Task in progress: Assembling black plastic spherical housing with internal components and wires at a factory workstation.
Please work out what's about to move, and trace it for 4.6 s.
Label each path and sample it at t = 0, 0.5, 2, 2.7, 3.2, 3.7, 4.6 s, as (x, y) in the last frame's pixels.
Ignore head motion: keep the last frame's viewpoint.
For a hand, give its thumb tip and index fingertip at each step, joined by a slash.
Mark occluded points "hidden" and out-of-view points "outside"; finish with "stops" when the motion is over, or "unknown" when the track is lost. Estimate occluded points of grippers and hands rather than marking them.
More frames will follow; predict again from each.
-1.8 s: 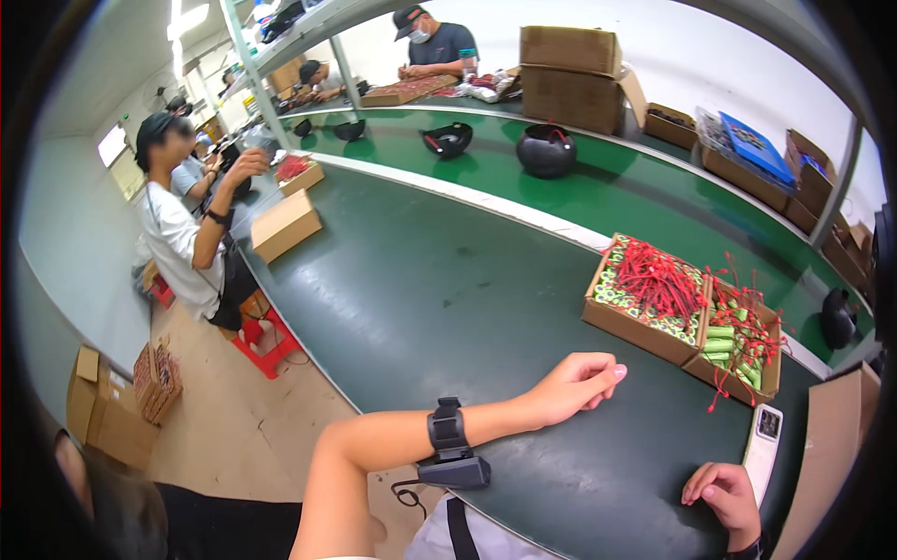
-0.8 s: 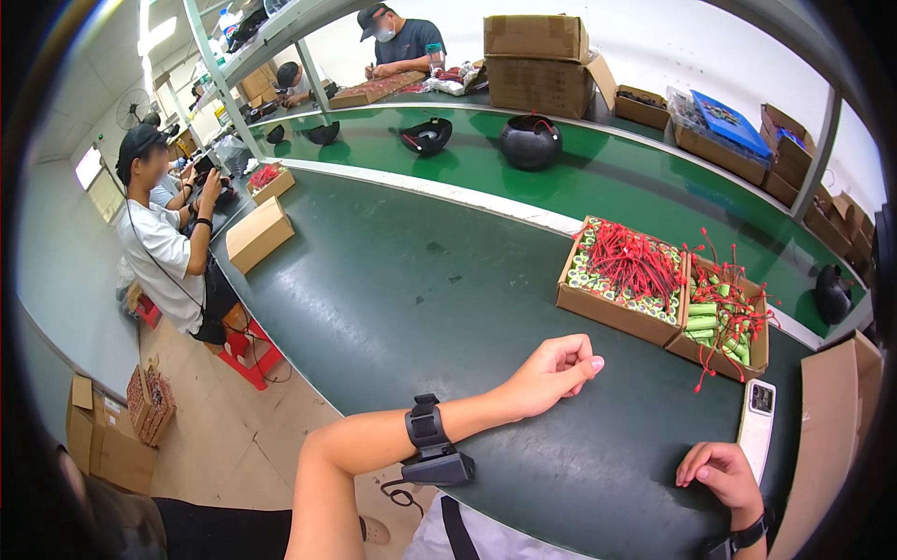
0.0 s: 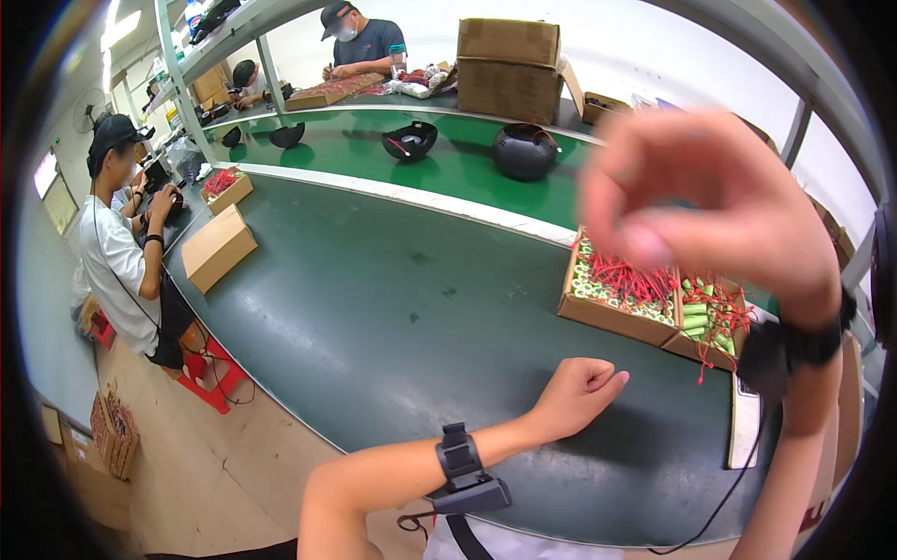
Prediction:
black housing half with wires: (409, 141) (403, 144) (603, 352) (606, 424) (611, 427) (615, 425) (618, 409)
left hand: (625, 374)/(582, 386) (620, 395)/(617, 397) (528, 306)/(584, 291) (628, 413)/(635, 356) (629, 414)/(638, 362) (630, 413)/(640, 361) (633, 442)/(646, 437)
right hand: (628, 265)/(609, 243) (411, 160)/(413, 149) (637, 422)/(633, 437) (658, 487)/(658, 460) (664, 456)/(679, 445) (660, 437)/(672, 433) (652, 450)/(678, 413)

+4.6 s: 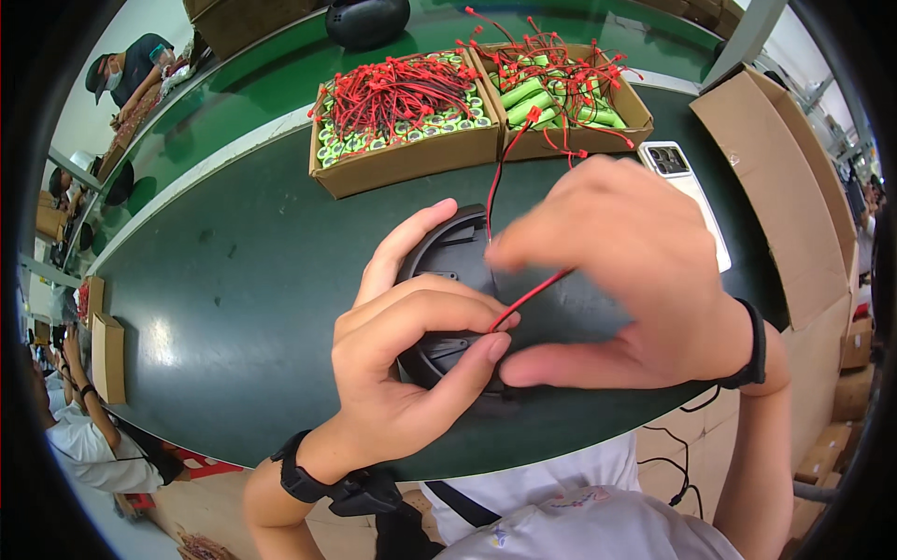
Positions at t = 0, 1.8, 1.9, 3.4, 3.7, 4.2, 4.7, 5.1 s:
black housing half with wires: (448, 287) (468, 269) (465, 267) (465, 235) (478, 273) (504, 351) (496, 342) (496, 353)
left hand: (487, 335)/(495, 327) (432, 326)/(413, 283) (426, 324)/(408, 281) unknown
right hand: (513, 347)/(526, 272) (510, 357)/(505, 349) (509, 360)/(501, 352) (437, 364)/(443, 342) (456, 369)/(458, 337) (527, 320)/(527, 274) (567, 290)/(559, 245) (595, 279)/(589, 266)

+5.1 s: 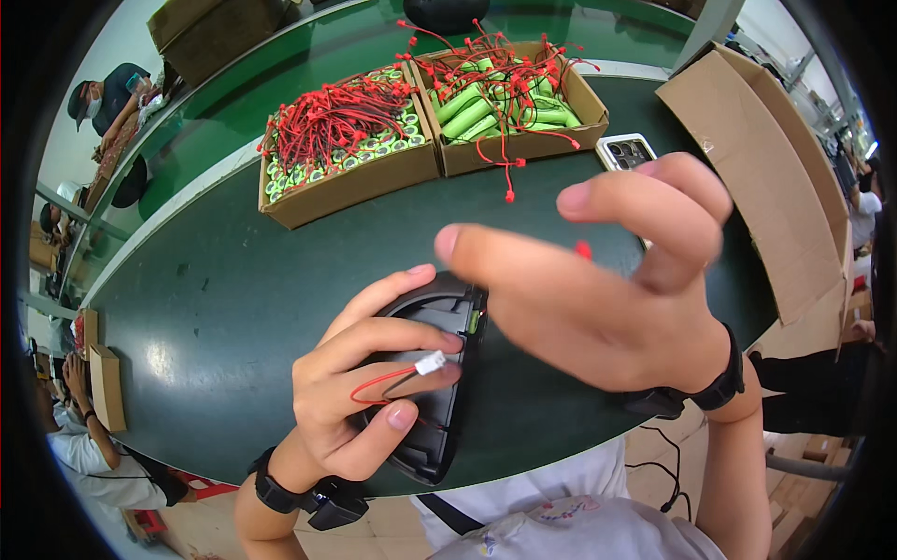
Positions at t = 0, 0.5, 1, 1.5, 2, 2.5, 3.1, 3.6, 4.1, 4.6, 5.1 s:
black housing half with wires: (432, 381) (438, 381) (437, 383) (443, 392) (436, 396) (424, 400) (425, 390) (379, 357) (378, 363) (388, 365) (385, 364)
left hand: (417, 404)/(439, 382) (417, 410)/(473, 378) (426, 413)/(466, 382) (413, 411)/(458, 374) (401, 398)/(449, 358) (410, 395)/(455, 367) (398, 392)/(443, 353) (365, 343)/(397, 314) (356, 341)/(387, 315) (371, 325)/(398, 302) (357, 311)/(382, 291)
right hand: (533, 301)/(517, 292) (519, 360)/(508, 373) (499, 323)/(456, 254) (482, 347)/(439, 286) (477, 347)/(443, 296) (476, 338)/(444, 284) (479, 324)/(446, 272) (612, 431)/(595, 397) unknown

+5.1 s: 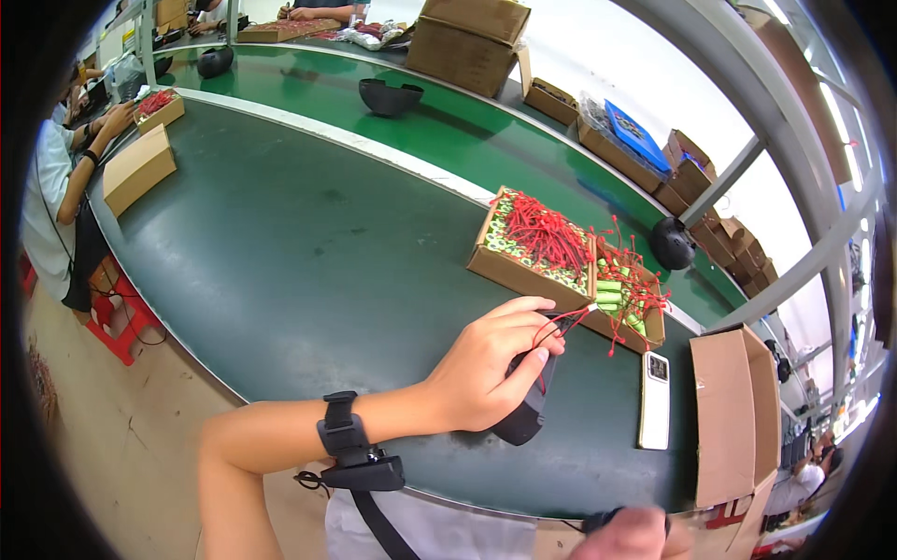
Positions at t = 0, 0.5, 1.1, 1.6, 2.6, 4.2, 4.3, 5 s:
black housing half with wires: (526, 389) (522, 374) (514, 358) (512, 352) (530, 406) (537, 399) (537, 398) (521, 398)
plain black housing half: (390, 97) (390, 97) (402, 110) (475, 132) (569, 428) (555, 441) (556, 440) (574, 425)
left hand: (541, 352)/(556, 351) (531, 348)/(547, 341) (515, 333)/(534, 323) (511, 326)/(532, 323) (538, 393)/(554, 388) (537, 405)/(532, 408) (537, 404)/(532, 408) (544, 450)/(542, 335)
right hand: outside (485, 109)/(484, 102) (424, 133)/(424, 128) (496, 110)/(496, 107) (594, 329)/(570, 350) (571, 416)/(553, 348) (571, 416)/(552, 348) (590, 395)/(564, 347)

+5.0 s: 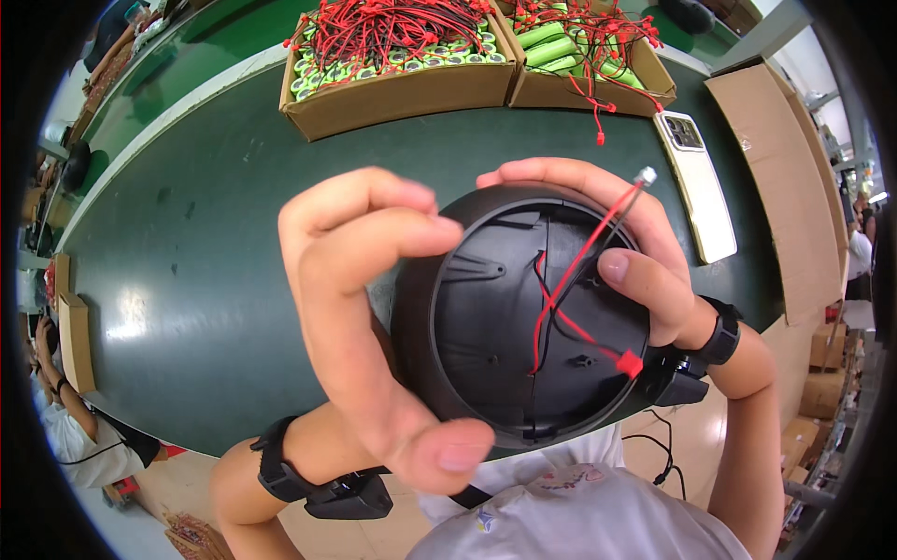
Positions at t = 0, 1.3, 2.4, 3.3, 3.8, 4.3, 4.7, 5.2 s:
black housing half with wires: (469, 315) (465, 245) (538, 226) (427, 87) outside outside outside outside
plain black housing half: (591, 319) (602, 238) (591, 347) (591, 79) outside outside outside outside
left hand: (490, 502)/(412, 209) (573, 481)/(405, 114) (542, 410)/(464, 111) (386, 312)/(197, 90) (445, 248)/(434, 242) (466, 259)/(447, 254) (445, 220)/(435, 230) (553, 403)/(580, 245)
right hand: (602, 261)/(516, 173) (657, 136)/(548, 165) (739, 246)/(619, 117) unknown

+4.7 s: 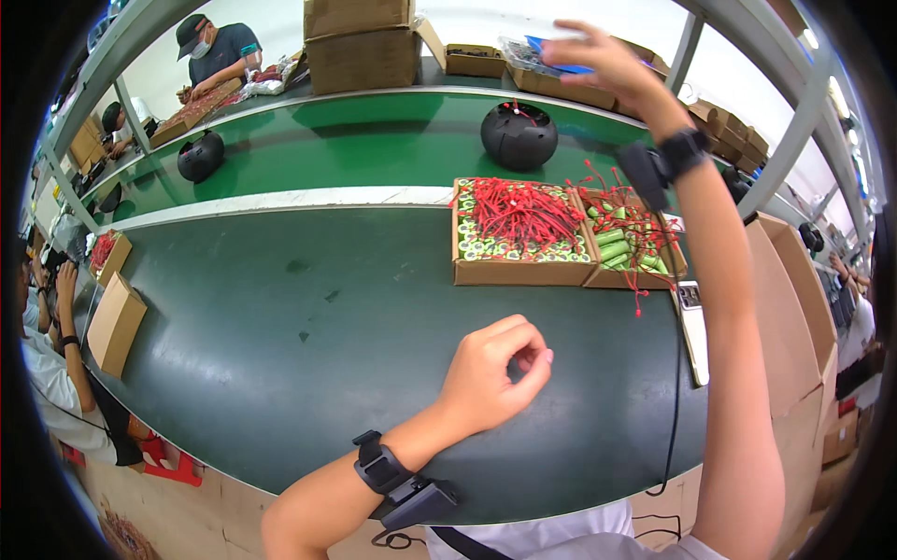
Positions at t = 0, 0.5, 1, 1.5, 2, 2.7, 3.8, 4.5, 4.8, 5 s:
left hand: (545, 354)/(538, 360) (601, 466)/(619, 373) (572, 464)/(611, 417) (564, 457)/(603, 420) (573, 456)/(591, 426) (576, 444)/(603, 399) (563, 460)/(600, 395) (576, 404)/(571, 338) (547, 360)/(552, 359) (544, 357)/(549, 364)
right hand: (549, 49)/(552, 37) (589, 415)/(606, 435) (514, 455)/(502, 480) (530, 450)/(515, 479) (544, 462)/(549, 475) (544, 455)/(562, 463) (538, 462)/(553, 463) (584, 375)/(578, 390) (562, 219)/(562, 207) (534, 213)/(547, 196)

